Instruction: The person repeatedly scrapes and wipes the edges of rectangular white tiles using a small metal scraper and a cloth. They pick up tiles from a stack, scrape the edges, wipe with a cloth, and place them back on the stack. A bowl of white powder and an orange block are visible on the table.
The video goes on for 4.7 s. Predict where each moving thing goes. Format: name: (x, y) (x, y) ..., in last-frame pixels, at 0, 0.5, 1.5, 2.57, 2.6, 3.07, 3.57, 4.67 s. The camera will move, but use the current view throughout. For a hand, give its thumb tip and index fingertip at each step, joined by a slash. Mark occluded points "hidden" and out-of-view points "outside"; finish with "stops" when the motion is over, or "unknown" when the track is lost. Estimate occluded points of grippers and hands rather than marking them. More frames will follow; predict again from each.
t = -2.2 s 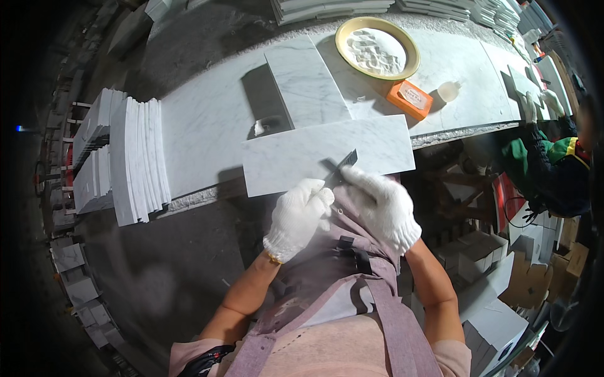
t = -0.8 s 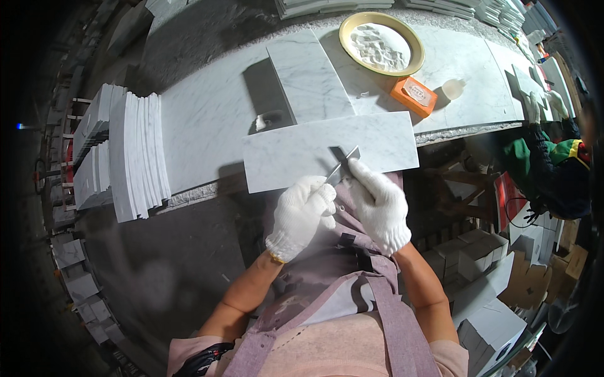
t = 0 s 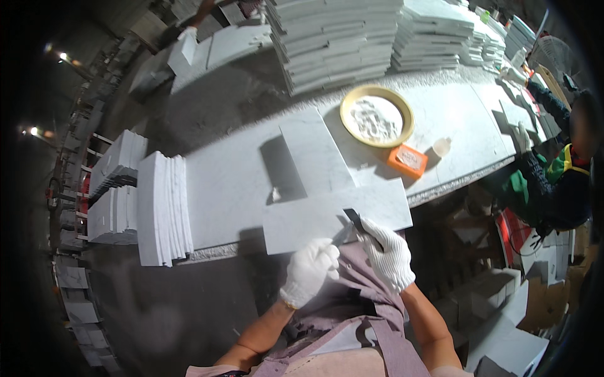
thin metal scraper blade: (341, 235) (343, 232) (337, 235) (338, 234) (338, 234) (336, 233) hidden (355, 131)
flat metal scraper blade: (354, 220) (357, 227) (353, 227) hidden hidden (335, 247) (377, 214) (439, 239)
left hand: (333, 249)/(333, 243) (338, 252)/(339, 241) (331, 251)/(338, 243) (327, 254)/(332, 246) (327, 254)/(331, 246) (317, 247)/(319, 241) (329, 225)/(331, 214) (388, 225)/(386, 191)
right hand: (365, 241)/(363, 220) (369, 247)/(361, 233) (370, 242)/(359, 227) (357, 256)/(347, 241) (358, 252)/(348, 236) (351, 258)/(345, 239) (382, 235)/(390, 208) (440, 255)/(447, 242)

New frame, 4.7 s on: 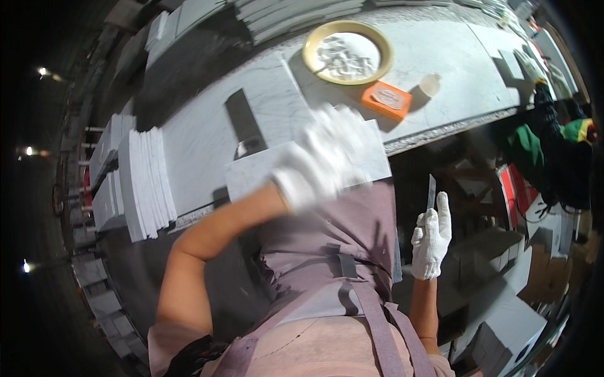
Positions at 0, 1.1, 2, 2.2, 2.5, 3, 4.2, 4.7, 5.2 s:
white marble tile: (308, 165) (308, 165) (307, 167) (304, 160) (299, 132) (297, 135) (293, 140) stops
flat metal scraper blade: (431, 192) (410, 190) (400, 193) (401, 191) (403, 192) (400, 190) (393, 183) stops
left hand: (363, 175)/(360, 135) (349, 244)/(353, 225) (316, 198)/(321, 158) (303, 179)/(313, 147) (294, 118)/(293, 102) (288, 119)/(284, 103) (293, 187)/(283, 147) (252, 189)/(230, 150) (264, 191)/(258, 128)
right hand: (431, 212)/(442, 197) (410, 205)/(420, 192) (398, 207)/(411, 194) (400, 206)/(412, 193) (402, 210)/(412, 197) (400, 206)/(409, 195) (391, 192)/(403, 182) stops

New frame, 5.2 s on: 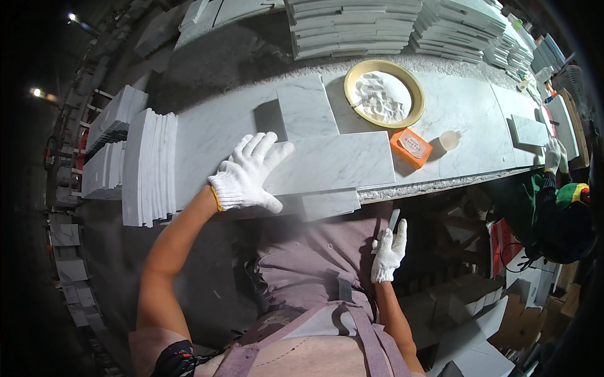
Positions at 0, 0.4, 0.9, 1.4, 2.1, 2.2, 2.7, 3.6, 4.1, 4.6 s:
flat metal scraper blade: (394, 220) (399, 220) (409, 123) (404, 117) stops
orange sanding block: (411, 147) (411, 147) (411, 147) (411, 147) (398, 170) (397, 163) (428, 185) (389, 152) (400, 156) (409, 163)
left hand: (278, 207)/(286, 144) (274, 201)/(287, 144) (361, 196)/(361, 145) (370, 195)/(364, 142) (361, 206)/(367, 160) (362, 206)/(367, 158) (355, 211)/(365, 174) (353, 213)/(363, 178) (353, 214)/(363, 178) (360, 208)/(362, 177)
right hand: (389, 229)/(404, 219) (394, 235)/(407, 224) (422, 142)/(423, 129) (412, 132)/(428, 110) (406, 171)/(404, 160) (406, 171)/(403, 164) (445, 188)/(425, 182) (423, 134)/(400, 135) (418, 150)/(409, 142) (425, 182)/(440, 165)

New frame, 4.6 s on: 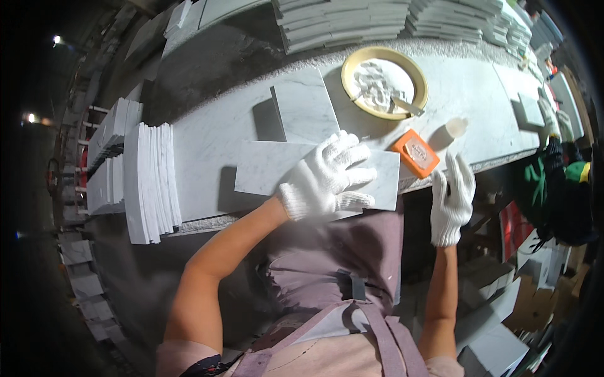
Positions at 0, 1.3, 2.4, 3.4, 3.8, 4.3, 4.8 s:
white marble tile: (317, 174) (328, 167) (316, 148) stops
left hand: (368, 208)/(369, 174) (321, 238)/(315, 215) (221, 225)/(180, 190) (154, 184)/(124, 169) (152, 182)/(124, 166) (150, 183)/(123, 166) (149, 178)/(123, 163)
right hand: (434, 175)/(449, 156) (390, 191)/(378, 189) (354, 224)/(345, 225) (352, 228)/(347, 224) (361, 225)/(356, 224) (365, 220)/(358, 217) (364, 219)/(356, 216)

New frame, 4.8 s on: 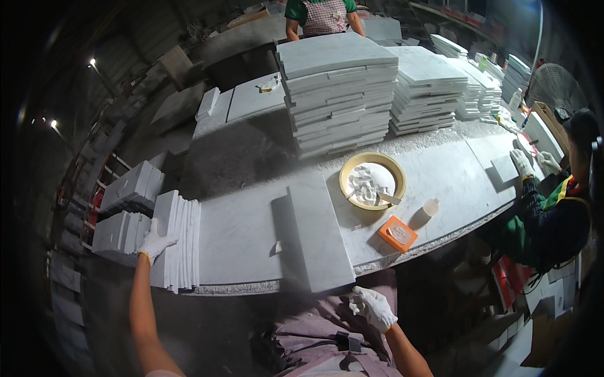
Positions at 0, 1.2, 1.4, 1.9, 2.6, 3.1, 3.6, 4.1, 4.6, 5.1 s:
small translucent squeeze bottle: (430, 206) (430, 206) (430, 206) (430, 206) (430, 206) (430, 206) (430, 206) (430, 206) (430, 206) (430, 238)
small white cloth scrap: (278, 247) (277, 247) (277, 247) (274, 244) (270, 239) (276, 197) stops
left hand: (175, 240)/(152, 220) (276, 258)/(274, 239) (287, 269)/(283, 251) (283, 251)/(284, 238) (260, 252)/(263, 247) (269, 223)/(264, 212) (310, 246)/(307, 235) (330, 249)/(330, 219) (384, 309)/(386, 298) (403, 282)/(401, 256)
right hand: (360, 293)/(354, 292) (364, 301)/(360, 296) (374, 313)/(371, 310) (367, 305)/(364, 312) (365, 301)/(362, 308) (369, 300)/(362, 308) (370, 299)/(364, 308) (371, 300)/(366, 305) (431, 223)/(448, 214) (424, 237)/(430, 229)

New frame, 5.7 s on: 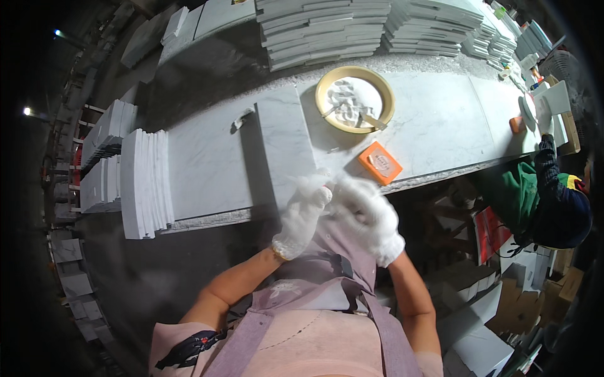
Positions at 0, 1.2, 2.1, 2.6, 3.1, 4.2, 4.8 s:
thin metal scraper blade: (329, 111) (328, 113) (358, 115) (348, 119) (347, 121) (325, 119) (348, 127)
small translucent squeeze bottle: (327, 188) (271, 130) (260, 161) (260, 160) (259, 160) (261, 160) (253, 159)
left hand: (322, 195)/(323, 182) (278, 139)/(271, 124) (271, 164)/(261, 156) (271, 163)/(261, 156) (271, 163)/(262, 157) (272, 164)/(262, 155) (264, 160)/(256, 153)
right hand: (343, 205)/(346, 176) (331, 123)/(326, 98) (369, 124)/(370, 120) (360, 122)/(362, 118) (360, 125)/(362, 123) (329, 132)/(331, 122) (345, 147)/(339, 142)

